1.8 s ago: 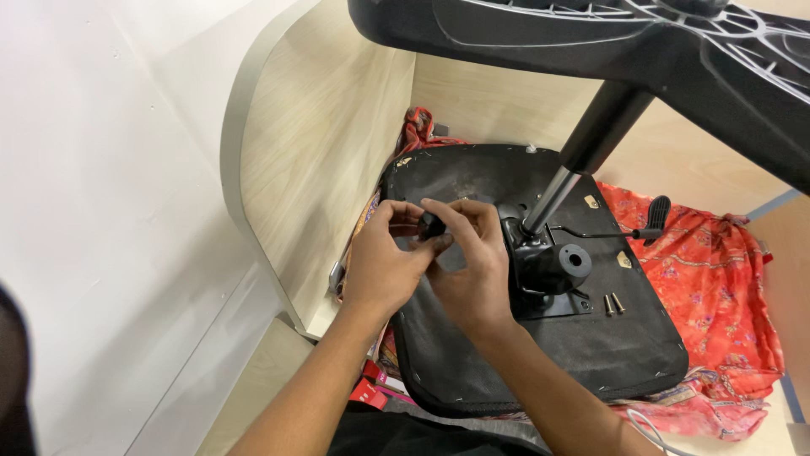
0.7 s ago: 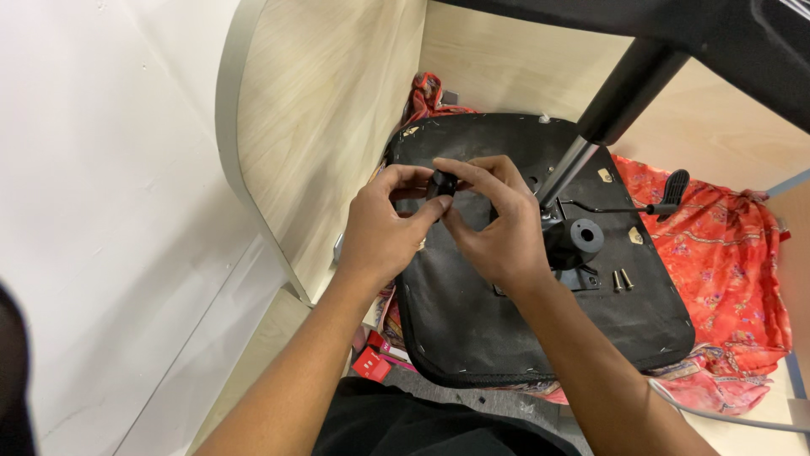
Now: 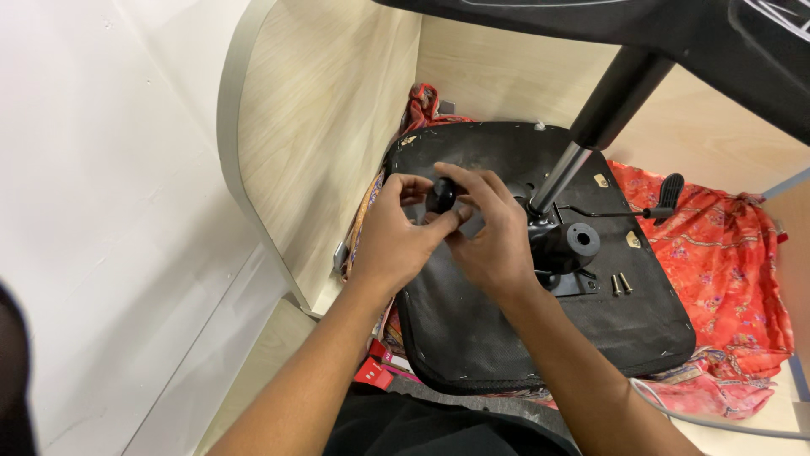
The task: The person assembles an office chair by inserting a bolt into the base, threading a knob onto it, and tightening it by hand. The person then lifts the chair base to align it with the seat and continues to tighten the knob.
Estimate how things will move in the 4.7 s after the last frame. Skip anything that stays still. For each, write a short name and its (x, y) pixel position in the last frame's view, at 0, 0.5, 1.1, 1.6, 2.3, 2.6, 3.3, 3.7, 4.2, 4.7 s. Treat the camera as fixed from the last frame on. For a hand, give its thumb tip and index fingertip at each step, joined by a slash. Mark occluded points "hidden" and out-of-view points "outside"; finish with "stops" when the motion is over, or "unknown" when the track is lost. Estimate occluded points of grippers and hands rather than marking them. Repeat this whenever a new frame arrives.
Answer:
black-handled screwdriver: (440, 196) (436, 198) (416, 191) (373, 199) (388, 202) (387, 206) (383, 244) (390, 304) (445, 453) (568, 416)
metal bolt: hidden hidden hidden (429, 253) (430, 251) (436, 239) (439, 267) (452, 308) (529, 441) (646, 407)
left hand: (468, 210)/(434, 183) (455, 210)/(431, 188) (452, 187)/(412, 191) (408, 178)/(389, 190) (425, 184)/(407, 193) (423, 187)/(405, 196) (417, 225)/(400, 234) (428, 278)/(409, 288) (494, 426)/(469, 428) (623, 394)/(584, 394)
right hand: (448, 221)/(441, 166) (442, 222)/(434, 170) (433, 227)/(447, 156) (427, 263)/(434, 243) (429, 255)/(430, 251) (434, 243)/(434, 238) (439, 267)/(446, 258) (454, 304)/(465, 295) (528, 411)/(538, 409) (622, 388)/(633, 379)

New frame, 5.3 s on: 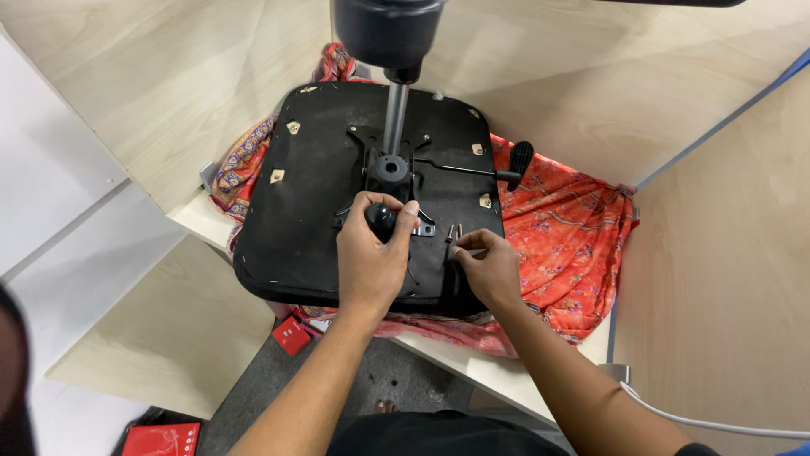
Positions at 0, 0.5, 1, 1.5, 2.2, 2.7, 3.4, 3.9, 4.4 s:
black-handled screwdriver: (382, 223) (413, 207) (425, 206) (444, 195) (475, 188) (481, 191) (498, 162) stops
black five-legged chair base: (390, 19) (390, 19) (390, 19) (390, 19) outside outside outside stops
left hand: (415, 203)/(401, 214) (444, 190)/(429, 198) (456, 194)/(439, 204) (448, 198)/(441, 193) (325, 72)/(316, 76) (331, 66)/(330, 74) (471, 160)/(486, 141) stops
right hand: (455, 249)/(461, 245) (463, 237)/(463, 229) (459, 225)/(448, 209) (449, 221)/(456, 193) (474, 181)/(488, 162) (481, 186)/(494, 167) (497, 159)/(505, 128) stops

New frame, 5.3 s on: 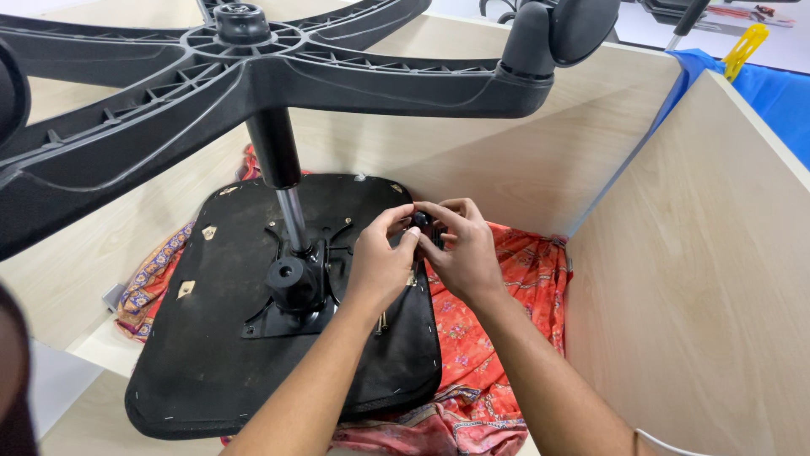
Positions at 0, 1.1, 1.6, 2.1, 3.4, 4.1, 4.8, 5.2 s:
black-handled screwdriver: (419, 224) (408, 224) (416, 230) (418, 235) (404, 232) (420, 234) (410, 228) (414, 230)
left hand: (414, 232)/(412, 210) (407, 222)/(406, 193) (426, 229)/(413, 213) (430, 231)/(421, 222) (413, 224)/(415, 205) (422, 232)/(424, 219) (420, 229)/(400, 208) (415, 228)/(404, 220)
right hand: (420, 234)/(420, 204) (414, 227)/(408, 200) (411, 235)/(414, 209) (422, 240)/(422, 212) (409, 244)/(412, 217) (410, 237)/(419, 216) (403, 236)/(410, 208) (414, 234)/(414, 207)

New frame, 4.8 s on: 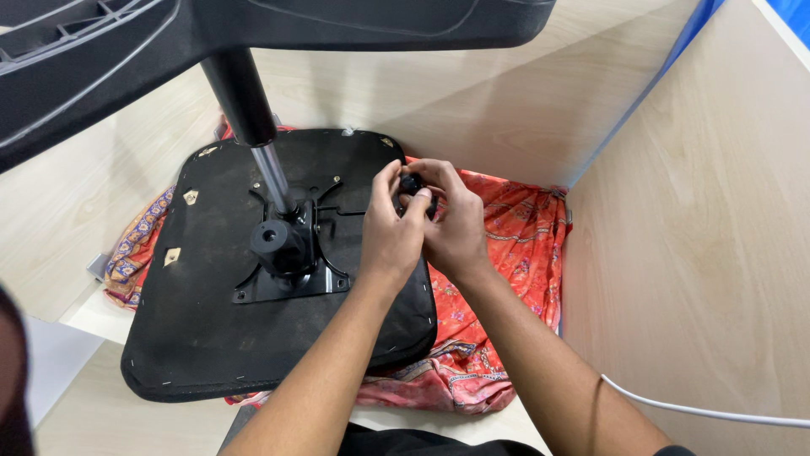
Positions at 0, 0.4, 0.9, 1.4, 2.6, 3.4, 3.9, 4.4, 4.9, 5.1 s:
black-handled screwdriver: (410, 187) (415, 189) (412, 200) (415, 202) (421, 201) (403, 194) (421, 194) (413, 193) (407, 193) (405, 195)
left hand: (422, 188)/(399, 165) (416, 187)/(404, 178) (429, 197)/(420, 180) (426, 199)/(403, 187) (432, 199)/(413, 194) (417, 187)/(405, 165) (431, 190)/(416, 187) (417, 187)/(419, 167) (413, 185)/(409, 159) (415, 193)/(416, 177)
right hand: (403, 197)/(409, 165) (416, 194)/(414, 163) (408, 205)/(415, 178) (411, 209)/(408, 180) (421, 206)/(420, 179) (408, 211)/(406, 177) (423, 200)/(426, 172) (420, 206)/(413, 169) (410, 206)/(409, 175) (408, 206)/(413, 173)

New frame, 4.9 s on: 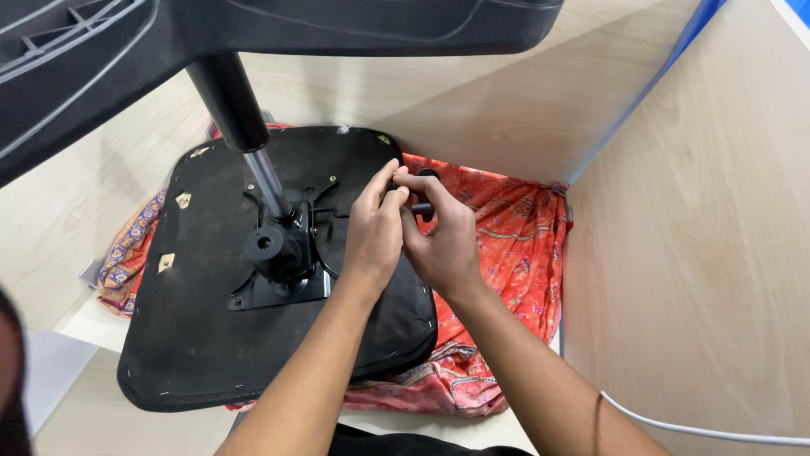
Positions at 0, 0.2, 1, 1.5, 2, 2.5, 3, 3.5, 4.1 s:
left hand: (404, 186)/(399, 159) (405, 194)/(407, 178) (404, 190)/(407, 169) (413, 190)/(408, 169) (409, 185)/(389, 167) (410, 188)/(394, 181) (412, 194)/(393, 189) (417, 197)/(399, 193) (417, 191)/(396, 179)

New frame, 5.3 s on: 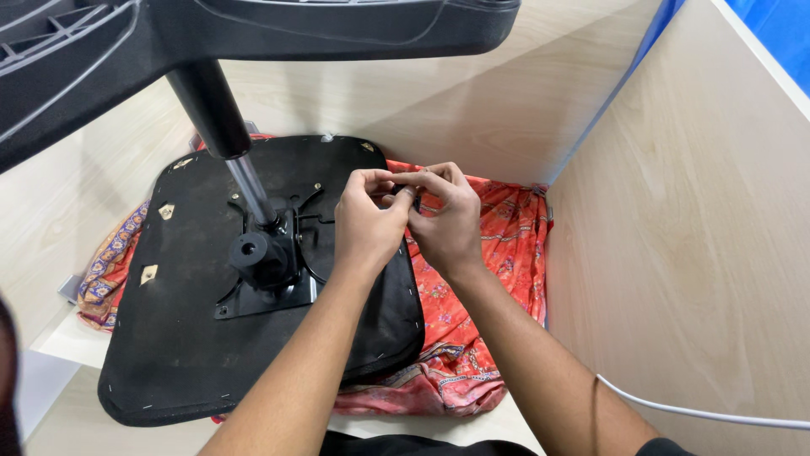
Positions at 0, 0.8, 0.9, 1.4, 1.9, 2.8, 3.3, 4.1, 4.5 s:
black-handled screwdriver: (401, 191) (387, 193) (381, 193) (385, 188) (389, 192) stops
left hand: (408, 188)/(389, 181) (402, 189)/(390, 170) (394, 184)/(381, 163) (398, 184)/(391, 168) (401, 188)/(385, 181) (402, 187)/(383, 192) (398, 195)/(388, 183) (401, 188)/(386, 176) (401, 196)/(383, 192)
right hand: (404, 199)/(396, 168) (386, 206)/(386, 172) (384, 210)/(381, 175) (390, 194)/(393, 173) (395, 201)/(387, 169) (392, 198)/(399, 175) (395, 206)/(389, 176) (395, 203)/(393, 164) (397, 204)/(388, 172)

